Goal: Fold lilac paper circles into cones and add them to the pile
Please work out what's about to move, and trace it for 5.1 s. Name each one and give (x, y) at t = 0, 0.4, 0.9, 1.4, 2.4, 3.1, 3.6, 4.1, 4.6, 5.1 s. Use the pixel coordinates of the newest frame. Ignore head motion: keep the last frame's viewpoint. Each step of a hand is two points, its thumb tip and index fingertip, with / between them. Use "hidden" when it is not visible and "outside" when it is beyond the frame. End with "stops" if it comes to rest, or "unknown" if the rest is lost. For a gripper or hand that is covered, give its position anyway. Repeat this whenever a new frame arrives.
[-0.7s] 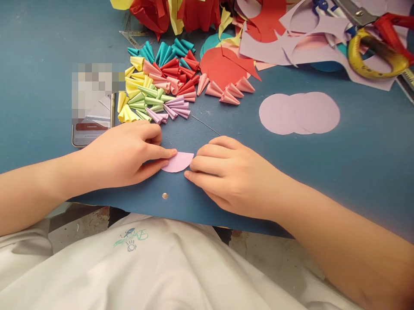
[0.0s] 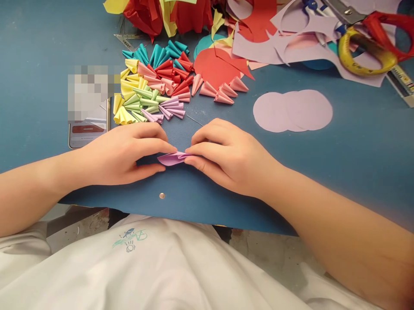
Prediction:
folded lilac paper circle: (173, 158) (178, 163) (175, 170) (180, 153) (173, 149) (170, 149) (172, 148) (169, 147) (172, 162) (172, 164)
left hand: (163, 164)/(176, 154) (167, 152)/(174, 156) (175, 161)/(184, 157) (176, 167)/(184, 155) (169, 149)/(171, 147) (165, 149)/(167, 149) (161, 154)/(167, 148) (159, 154)/(166, 138) (159, 150)/(166, 153) (158, 166)/(174, 168)
right hand: (186, 160)/(187, 159) (183, 188)/(173, 167) (185, 176)/(178, 175) (187, 151)/(185, 154) (185, 157)/(182, 165) (181, 163)/(170, 149) (185, 162)/(174, 149) (179, 151)/(183, 134) (186, 167)/(177, 177) (181, 165)/(178, 174)

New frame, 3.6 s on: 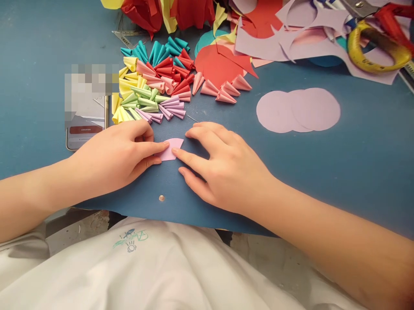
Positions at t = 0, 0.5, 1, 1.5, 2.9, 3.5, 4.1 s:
folded lilac paper circle: (171, 149) (169, 148) (171, 165) (172, 166) (174, 165) stops
left hand: (161, 155)/(167, 149) (159, 155)/(166, 139) (158, 152)/(166, 156) (157, 168)/(173, 170) (169, 171)/(167, 167) (166, 168)/(168, 169) (164, 181)/(174, 167)
right hand: (185, 164)/(174, 150) (179, 153)/(184, 135) (186, 170)/(177, 181) (181, 168)/(178, 177) (186, 163)/(181, 171) (188, 161)/(184, 166) (186, 161)/(186, 163)

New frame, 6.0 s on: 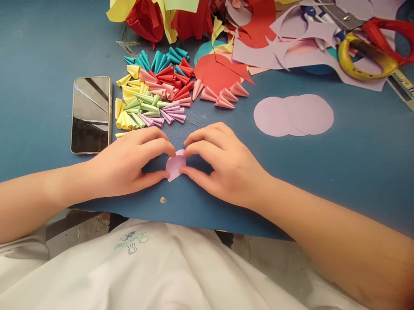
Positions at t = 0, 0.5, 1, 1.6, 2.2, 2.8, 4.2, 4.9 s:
folded lilac paper circle: (176, 165) (175, 157) (177, 157) (172, 150) (162, 147) (152, 137) (156, 144) (154, 145)
thin metal needle: (195, 125) (195, 125) (195, 125) (195, 125) (204, 123) (186, 127) (200, 127) (197, 132)
left hand: (166, 168)/(172, 160) (177, 166)/(187, 151) (177, 159)/(177, 159) (170, 155)/(164, 152) (166, 161)/(167, 137) (165, 154)/(155, 128) (177, 159)/(155, 150) (175, 162)/(156, 150)
right hand: (183, 163)/(183, 161) (188, 163)/(192, 168) (184, 161)/(189, 166) (212, 138)/(216, 136) (225, 130)/(224, 135) (178, 132)/(187, 138) (166, 158)/(171, 158) (168, 156)/(176, 161)

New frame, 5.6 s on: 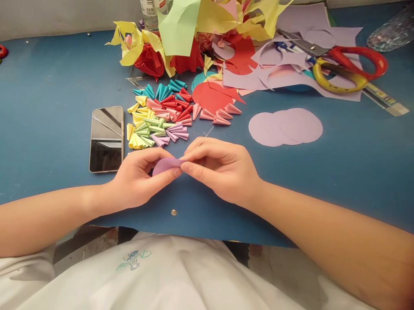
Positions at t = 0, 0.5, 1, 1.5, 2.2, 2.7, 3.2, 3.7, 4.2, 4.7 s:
thin metal needle: (202, 140) (194, 139) (202, 137) (206, 142) (207, 139) (208, 140) (206, 138) (212, 139) stops
right hand: (180, 168)/(182, 171) (178, 168)/(183, 170) (180, 165)/(180, 168) (177, 179)/(184, 172) (182, 164)/(187, 167) (177, 169)/(186, 172) (176, 171)/(188, 176) (176, 178)/(188, 176) (181, 169)/(181, 171) (180, 170)/(179, 171)

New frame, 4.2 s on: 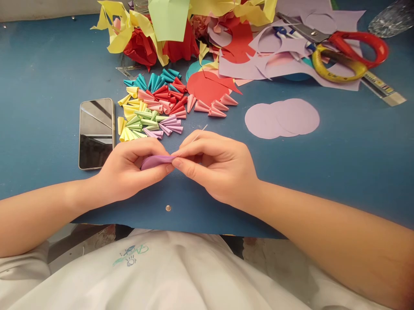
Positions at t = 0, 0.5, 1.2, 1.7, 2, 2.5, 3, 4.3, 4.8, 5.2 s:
thin metal needle: (203, 130) (203, 131) (202, 129) (202, 127) (209, 130) (205, 132) (209, 132) (197, 155) (194, 158) (199, 160)
left hand: (172, 168)/(169, 170) (171, 164)/(166, 169) (176, 168)/(166, 172) (173, 164)/(159, 172) (174, 164)/(164, 174) (172, 171)/(159, 183) (172, 169)/(164, 176) (173, 171)/(168, 178) (171, 171)/(173, 177) (169, 169)/(173, 174)
right hand: (173, 164)/(173, 166) (173, 165)/(171, 166) (172, 164)/(174, 168) (174, 160)/(179, 166) (173, 166)/(183, 169) (168, 172)/(180, 174) (175, 166)/(175, 170) (171, 170)/(184, 175) (172, 170)/(171, 173) (173, 171)/(176, 175)

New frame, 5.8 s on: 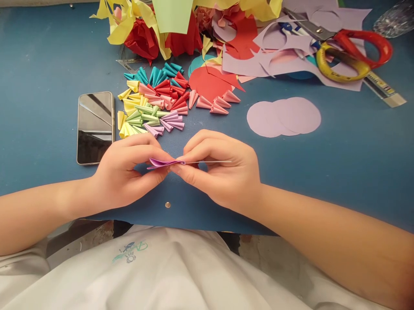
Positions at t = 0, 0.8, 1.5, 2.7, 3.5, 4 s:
folded lilac paper circle: (164, 164) (163, 163) (164, 159) (164, 150) (170, 144) (160, 141)
thin metal needle: (207, 162) (197, 158) (205, 146) (185, 141) (192, 144) (197, 146)
left hand: (167, 164)/(174, 170) (167, 168)/(175, 173) (168, 166)/(167, 172) (171, 159)/(170, 157) (173, 144)/(171, 150) (171, 150)/(167, 129)
right hand: (172, 169)/(182, 174) (170, 167)/(170, 170) (190, 152)/(181, 160) (178, 163)/(161, 166) (174, 168)/(162, 175) (180, 160)/(204, 113)

